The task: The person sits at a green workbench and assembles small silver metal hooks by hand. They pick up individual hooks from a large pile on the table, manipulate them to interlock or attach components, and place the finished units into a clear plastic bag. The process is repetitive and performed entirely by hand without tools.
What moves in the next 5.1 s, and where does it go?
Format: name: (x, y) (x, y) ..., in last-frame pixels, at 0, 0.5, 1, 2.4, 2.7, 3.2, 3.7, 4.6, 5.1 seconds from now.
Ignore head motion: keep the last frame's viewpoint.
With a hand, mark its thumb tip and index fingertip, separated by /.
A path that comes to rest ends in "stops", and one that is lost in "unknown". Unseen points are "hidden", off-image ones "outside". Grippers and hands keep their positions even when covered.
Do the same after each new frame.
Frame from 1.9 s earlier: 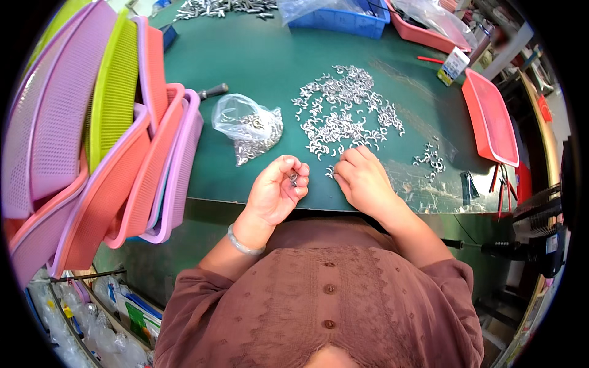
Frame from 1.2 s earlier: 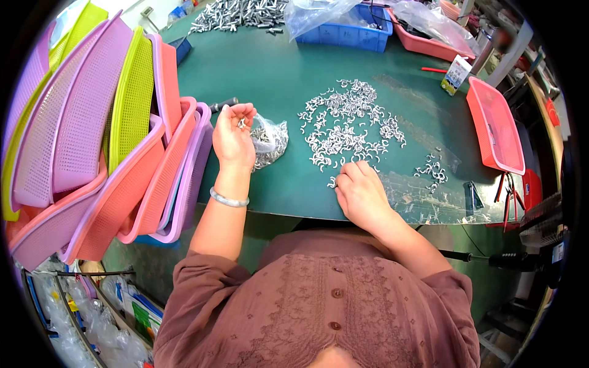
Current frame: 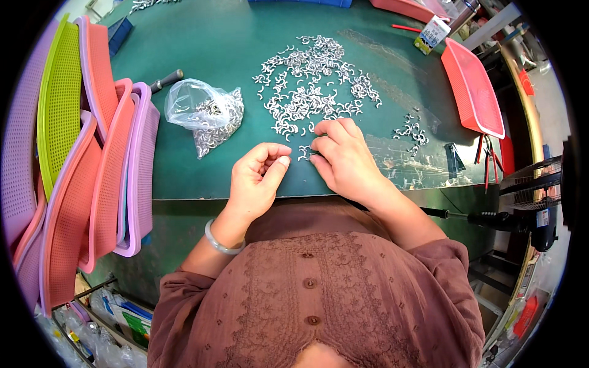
handful of silver hooks: hidden hidden (286, 153) (276, 175) (280, 169) (286, 159) (274, 166) (282, 160) (272, 171)
left hand: (286, 159)/(289, 152) (293, 151)/(298, 152) (279, 150)/(285, 155) (279, 158)/(284, 153) (289, 157)/(296, 157) (279, 152)/(288, 155) (270, 156)/(280, 155) (275, 154)/(285, 157) (269, 157)/(279, 156)
right hand: (318, 156)/(318, 149) (302, 150)/(301, 147) (320, 151)/(317, 148) (316, 164)/(316, 160) (308, 166)/(308, 159) (321, 164)/(317, 157) (319, 165)/(316, 160) (323, 164)/(313, 157) (314, 166)/(311, 160)

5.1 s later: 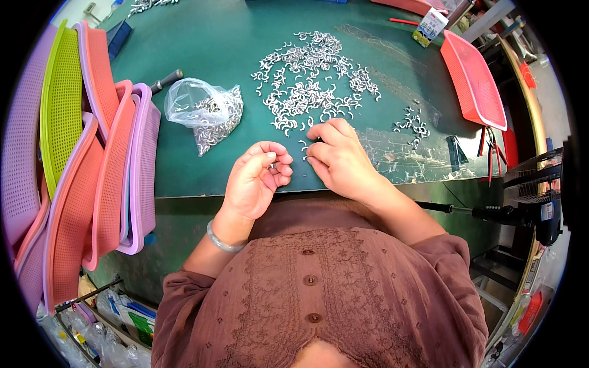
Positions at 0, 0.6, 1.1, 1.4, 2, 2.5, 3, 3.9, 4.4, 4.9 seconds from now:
handful of silver hooks: (272, 167) (281, 174) (283, 174) (284, 174) (287, 174) (287, 175) (279, 163) (277, 170) (283, 171) (289, 173)
left hand: (269, 153)/(279, 152) (284, 152)/(292, 158) (282, 150)/(289, 156) (284, 150)/(291, 156) (286, 153)/(293, 161) (287, 153)/(293, 161) (275, 150)/(279, 159) (275, 152)/(279, 157) (282, 153)/(289, 152) (287, 151)/(297, 156)
right hand: (314, 160)/(312, 155) (307, 151)/(307, 144) (315, 158)/(312, 150) (306, 157)/(300, 148) (302, 158)/(299, 153) (302, 160)/(300, 152) (320, 157)/(319, 151) (318, 159)/(317, 154) (314, 155)/(313, 151) (311, 151)/(305, 140)

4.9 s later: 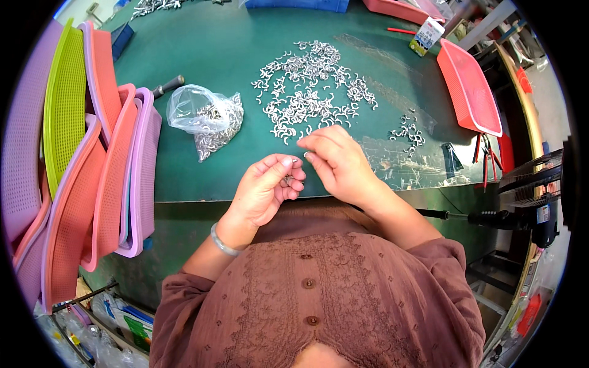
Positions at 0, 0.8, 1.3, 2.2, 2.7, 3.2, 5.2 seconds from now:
handful of silver hooks: (287, 179) (280, 174) (291, 175) (275, 169) (283, 177) (288, 176) (291, 179)
left hand: (285, 158)/(295, 164) (276, 161)/(287, 157) (293, 154)/(298, 159) (273, 157)/(278, 158) (288, 155)/(293, 160) (288, 155)/(292, 160) (300, 159)/(305, 161)
right hand: (309, 158)/(304, 148) (316, 159)/(316, 156) (307, 160)/(305, 154) (311, 155)/(312, 149) (304, 159)/(301, 154) (327, 153)/(321, 145) (334, 170)/(337, 166)

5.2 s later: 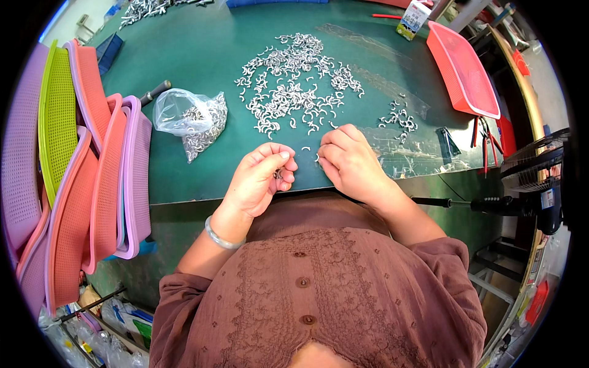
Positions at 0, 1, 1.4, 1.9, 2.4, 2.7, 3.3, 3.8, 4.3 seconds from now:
handful of silver hooks: (278, 174) (285, 186) (283, 181) (278, 172) (285, 175) (281, 171) stops
left hand: (285, 153)/(291, 154) (294, 163)/(300, 167) (291, 161)/(293, 164) (279, 156)/(283, 154) (290, 151)/(295, 156) (283, 149)/(290, 152) (274, 157)/(282, 152) (276, 151)/(282, 151) (280, 151)/(287, 152)
right hand: (322, 162)/(324, 158) (308, 168)/(304, 162) (314, 160)/(310, 150) (313, 150)/(310, 146) (306, 152)/(300, 145) (320, 142)/(310, 133) (317, 154)/(317, 152) (312, 157)/(311, 150) (314, 148)/(312, 143)

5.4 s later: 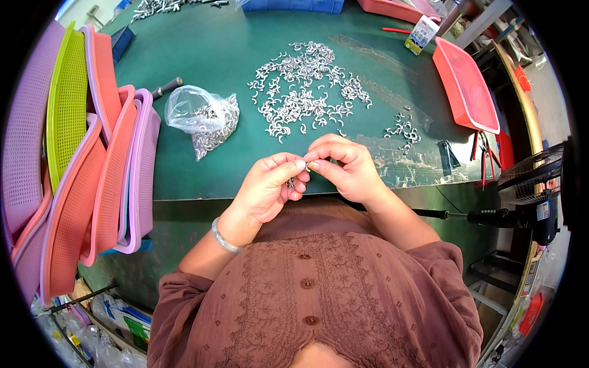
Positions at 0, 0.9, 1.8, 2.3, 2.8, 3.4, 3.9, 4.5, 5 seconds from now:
handful of silver hooks: (291, 183) (289, 175) (277, 169) (286, 182) (287, 183) (286, 182) (286, 180) (275, 174) (275, 175)
left hand: (298, 160)/(303, 165) (291, 154)/(293, 160) (273, 154)/(276, 155) (292, 161)/(299, 167) (292, 160)/(295, 168) (295, 160)/(297, 163) (290, 156)/(293, 162) (274, 157)/(278, 157) (274, 157)/(280, 157)

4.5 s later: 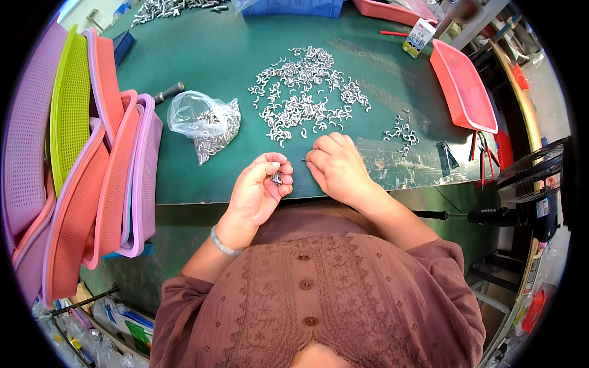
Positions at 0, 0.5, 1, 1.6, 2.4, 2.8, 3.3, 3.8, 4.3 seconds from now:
handful of silver hooks: (277, 178) (277, 179) (276, 181) (284, 186) (277, 185) (211, 144) hidden hidden hidden
left hand: (275, 161)/(280, 161) (275, 161)/(281, 161) (278, 161)/(283, 162) (281, 163)/(288, 168) (271, 165)/(279, 167) (197, 129)/(210, 125) (172, 89)/(188, 83) (198, 102)/(200, 83) (275, 74)/(279, 59)
right hand: (312, 166)/(311, 161) (310, 165)/(311, 162) (308, 163)/(308, 161) (321, 159)/(317, 151) (321, 172)/(319, 165) (337, 172)/(334, 167) (344, 170)/(343, 164) (353, 97)/(345, 94) (306, 55)/(291, 50)

